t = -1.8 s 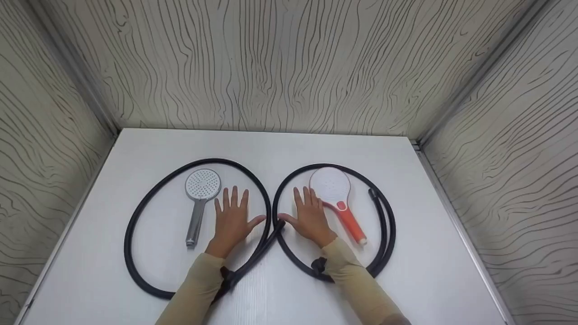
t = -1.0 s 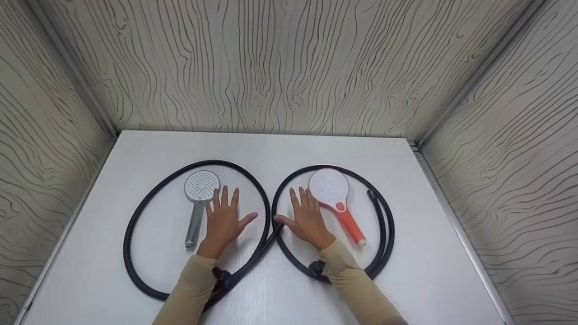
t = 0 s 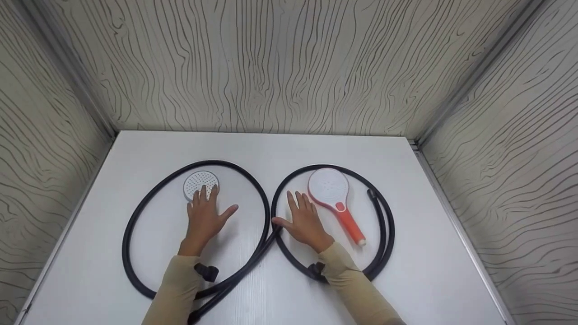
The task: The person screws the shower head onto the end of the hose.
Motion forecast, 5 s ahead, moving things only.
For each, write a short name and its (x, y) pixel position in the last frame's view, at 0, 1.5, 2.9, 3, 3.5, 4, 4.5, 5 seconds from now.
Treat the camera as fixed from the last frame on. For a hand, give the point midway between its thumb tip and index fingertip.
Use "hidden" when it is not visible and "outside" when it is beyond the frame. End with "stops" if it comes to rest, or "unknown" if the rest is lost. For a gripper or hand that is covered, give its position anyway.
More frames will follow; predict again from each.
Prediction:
chrome shower head: (197, 189) (197, 189) (199, 203) stops
left hand: (233, 204) (211, 213) (207, 227) (207, 228) (204, 229) (204, 229) (208, 227) (211, 223)
right hand: (288, 213) (287, 226) (287, 238) (287, 238) (286, 239) (285, 237) (283, 234) (281, 231)

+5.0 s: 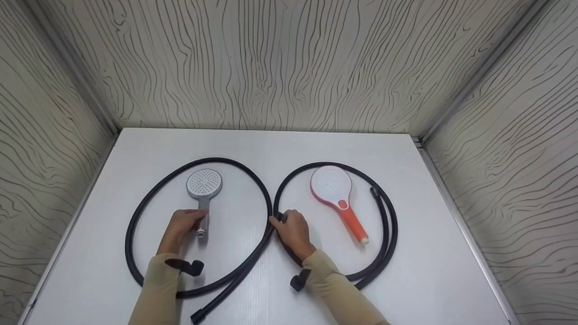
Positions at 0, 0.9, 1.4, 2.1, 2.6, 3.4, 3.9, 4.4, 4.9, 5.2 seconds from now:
chrome shower head: (204, 201) (206, 188) (211, 185) (212, 180) (214, 175) (227, 163) (226, 158) (226, 150) (226, 141) (229, 134)
left hand: (214, 220) (216, 212) (220, 209) (223, 204) (225, 198) (240, 186) (240, 182) (242, 174) (243, 164) (247, 158)
right hand: (283, 228) (281, 217) (282, 210) (281, 205) (282, 199) (280, 196) (278, 194) (277, 192) (273, 191) (269, 193)

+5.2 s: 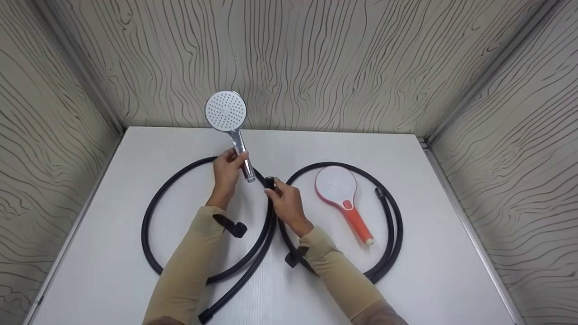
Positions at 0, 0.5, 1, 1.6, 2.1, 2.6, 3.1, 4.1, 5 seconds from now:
chrome shower head: (234, 134) (244, 127) (249, 123) (254, 124) (261, 127) (257, 132) stops
left hand: (252, 158) (260, 153) (265, 149) (269, 151) (272, 156) (272, 158) stops

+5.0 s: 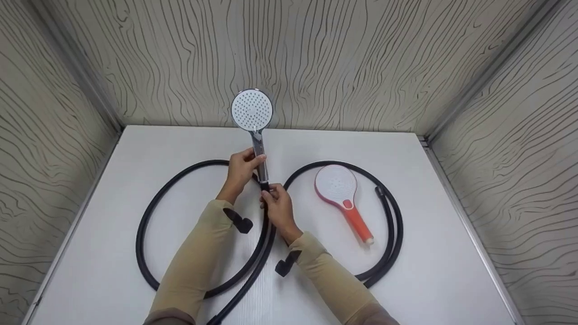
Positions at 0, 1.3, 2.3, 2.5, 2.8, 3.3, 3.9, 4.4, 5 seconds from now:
right hand: (271, 198) (270, 199) (265, 198) (264, 199) (262, 199) stops

